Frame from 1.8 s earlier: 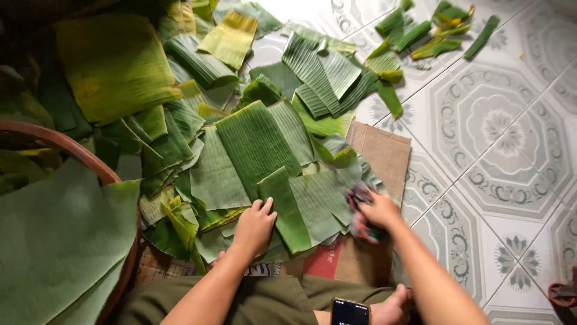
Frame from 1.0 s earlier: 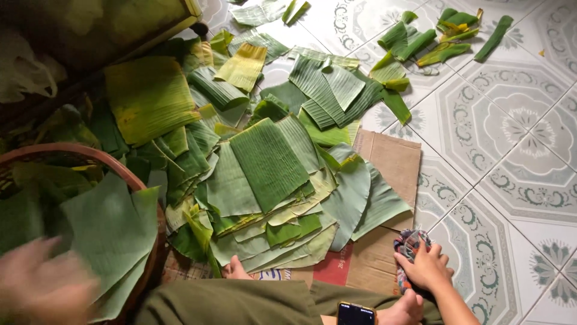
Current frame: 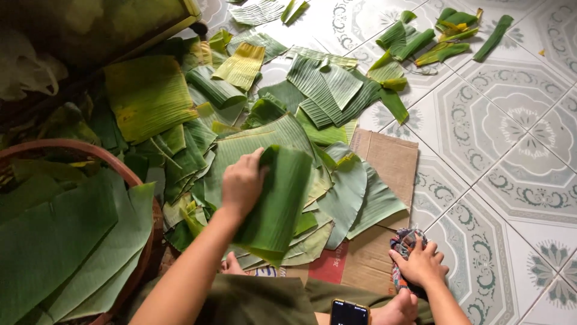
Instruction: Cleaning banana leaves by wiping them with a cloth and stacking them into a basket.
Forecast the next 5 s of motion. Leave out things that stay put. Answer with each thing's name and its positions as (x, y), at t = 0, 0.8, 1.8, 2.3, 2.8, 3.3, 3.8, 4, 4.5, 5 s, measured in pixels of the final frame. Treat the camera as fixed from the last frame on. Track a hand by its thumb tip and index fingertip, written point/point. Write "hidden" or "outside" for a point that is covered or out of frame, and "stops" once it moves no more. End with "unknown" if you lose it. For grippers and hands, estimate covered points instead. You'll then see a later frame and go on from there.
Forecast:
multicolored cloth: (406, 253) (407, 253) (405, 253) (404, 251) (414, 258) (282, 181) (345, 179) (280, 238) (404, 257) (408, 242)
rectangular ribbed banana leaf piece: (275, 203) (297, 210) (300, 216) (304, 221) (299, 196) (284, 209) (292, 206) (302, 199) (292, 211) (311, 233)
left hand: (267, 170)/(261, 154) (277, 218)/(274, 231) (259, 206)/(255, 184) (278, 194)/(284, 197) (260, 222)/(260, 234) (259, 242)/(253, 248) (258, 243)/(256, 251) (260, 242)/(254, 251) (225, 230)/(228, 230) (276, 236)/(253, 220)
right hand: (390, 249)/(419, 238) (391, 250)/(420, 239) (389, 249)/(419, 238) (388, 248)/(418, 237) (408, 242)/(421, 234) (291, 197)/(295, 187) (340, 172)/(350, 168) (299, 227)/(283, 214) (390, 267)/(421, 235) (403, 234)/(417, 221)

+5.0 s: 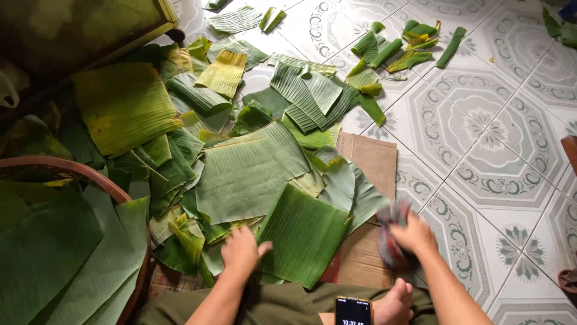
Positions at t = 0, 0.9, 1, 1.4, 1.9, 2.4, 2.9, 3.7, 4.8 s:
multicolored cloth: (395, 235) (337, 233) (350, 237) (364, 170) (271, 222) (336, 226) (397, 254) (396, 247) (399, 244)
rectangular ribbed banana leaf piece: (302, 235) (294, 213) (291, 206) (299, 210) (308, 205) (302, 218) (54, 243) stops
long tapered banana leaf piece: (366, 199) (366, 199) (366, 199) (366, 199) (366, 199) (366, 199) (366, 199) (357, 197) (259, 201)
large broad banana leaf piece: (336, 181) (336, 181) (336, 181) (336, 181) (336, 181) (336, 181) (336, 181) (336, 184) (229, 183)
left hand: (270, 240)/(245, 226) (260, 235)/(254, 239) (252, 219)/(254, 220) (280, 252)/(282, 245) (283, 263)/(282, 257) (270, 262)/(270, 254) (383, 321)/(398, 300) (322, 215)/(321, 208) (269, 232)/(258, 210)
right hand: (390, 228)/(401, 215) (340, 241)/(333, 219) (352, 244)/(349, 222) (356, 193)/(355, 193) (286, 228)/(280, 212) (334, 238)/(329, 212) (390, 254)/(413, 248) (384, 248)/(405, 238) (392, 243)/(413, 240)

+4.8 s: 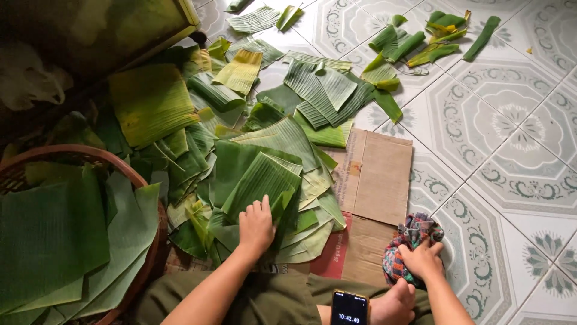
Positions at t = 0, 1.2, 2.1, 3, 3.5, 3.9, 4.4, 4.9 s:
multicolored cloth: (411, 246) (411, 247) (410, 217) (369, 181) (392, 216) (402, 234) (294, 183) (308, 215)
long tapered banana leaf piece: (266, 194) (223, 167) (311, 203) (301, 204) (286, 218) (297, 228) (294, 204) (292, 200)
left hand: (276, 226)/(265, 203) (276, 207)/(295, 211) (257, 222)/(251, 232) (266, 224)/(254, 235) (225, 224)/(227, 236) (294, 227)/(291, 225) (277, 219)/(270, 227) (281, 224)/(270, 227)
right hand: (403, 244)/(427, 242) (401, 247)/(429, 241) (409, 200)/(433, 182) (360, 192)/(363, 170) (390, 220)/(389, 198) (395, 244)/(403, 217) (312, 225)/(296, 195) (317, 239)/(305, 212)

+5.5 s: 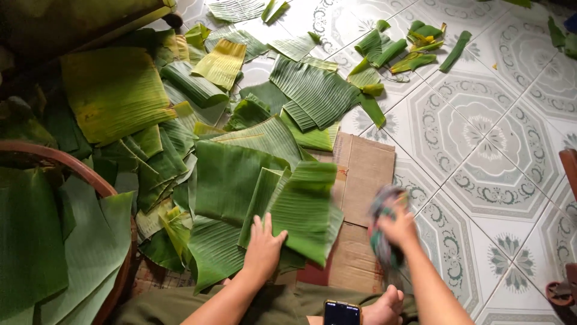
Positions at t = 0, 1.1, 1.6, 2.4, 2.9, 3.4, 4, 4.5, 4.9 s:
multicolored cloth: (386, 226) (303, 229) (398, 241) (389, 244) (395, 249) stops
long tapered banana leaf piece: (305, 209) (306, 230) (50, 260) (53, 248) (53, 248) (53, 248) (53, 248) hidden hidden
curled ribbed banana leaf piece: (261, 200) (261, 200) (261, 200) (280, 210) (277, 215) (277, 215) (277, 215) (278, 207) (250, 186)
left hand: (270, 246)/(287, 232) (276, 248)/(277, 247) (305, 301)/(311, 290) (295, 243)/(285, 214) (306, 306)/(291, 313) (315, 311)/(295, 322) (311, 300)/(299, 303) (294, 230)/(283, 212) (217, 190)/(220, 199)
right hand: (378, 225)/(384, 207) (319, 247)/(307, 233) (385, 260)/(394, 231) (373, 262)/(386, 232) (413, 291)/(403, 287) (385, 288)/(395, 310) (391, 276)/(392, 278) (365, 251)/(388, 228) (366, 252)/(389, 228)

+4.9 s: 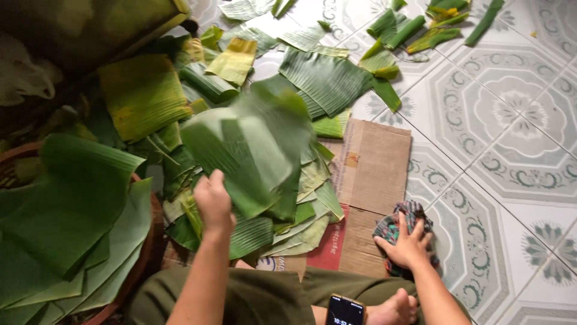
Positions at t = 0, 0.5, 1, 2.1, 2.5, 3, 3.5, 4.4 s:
multicolored cloth: (404, 235) (404, 233) (402, 234) (406, 231) (368, 174) (305, 213) (347, 204) (303, 209)
rounded banana leaf piece: (257, 149) (262, 179) (270, 180) (320, 183) (316, 192) (318, 184) (318, 187) (316, 194)
curled ribbed banana leaf piece: (243, 172) (264, 184) stops
left hand: (224, 178)/(226, 187) (263, 208)/(259, 209) (231, 187)/(226, 179) (292, 189)/(292, 193) (293, 216)/(291, 230) (289, 218)/(295, 227) (293, 211)/(288, 224) (295, 251)/(292, 251)
right hand: (376, 239)/(402, 214) (376, 237)/(402, 214) (374, 236)/(401, 213) (388, 231)/(398, 215) (360, 180)/(366, 173) (311, 210)/(298, 197) (346, 218)/(337, 194) (320, 227)/(312, 211)

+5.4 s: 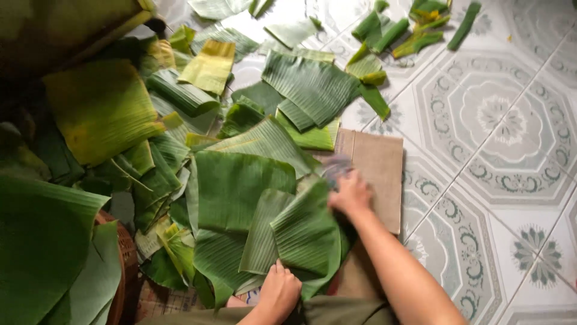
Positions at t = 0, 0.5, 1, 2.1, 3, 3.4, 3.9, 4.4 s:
multicolored cloth: (337, 176) (340, 190) (399, 238) (398, 248) (397, 249) (297, 221) (292, 240) (309, 257)
rounded banana leaf piece: (308, 233) (309, 234) (161, 231) (4, 290) (4, 290) (4, 290) hidden hidden
curled ribbed banana leaf piece: (263, 233) (263, 233) (263, 233) (322, 237) (317, 207) (320, 213) (328, 213) (333, 210)
left hand: (293, 284)/(291, 281) (290, 282)/(289, 281) (212, 308)/(198, 322) (292, 269)/(272, 257) (282, 237)/(281, 253) (293, 264)/(286, 270) (293, 262)/(285, 269) (289, 265)/(283, 273)
right hand: (331, 206)/(333, 185) (327, 216)/(333, 198) (388, 253)/(399, 233) (386, 262)/(397, 235) (386, 267)/(396, 237) (323, 245)/(312, 237) (315, 256)/(293, 226) (334, 270)/(309, 251)

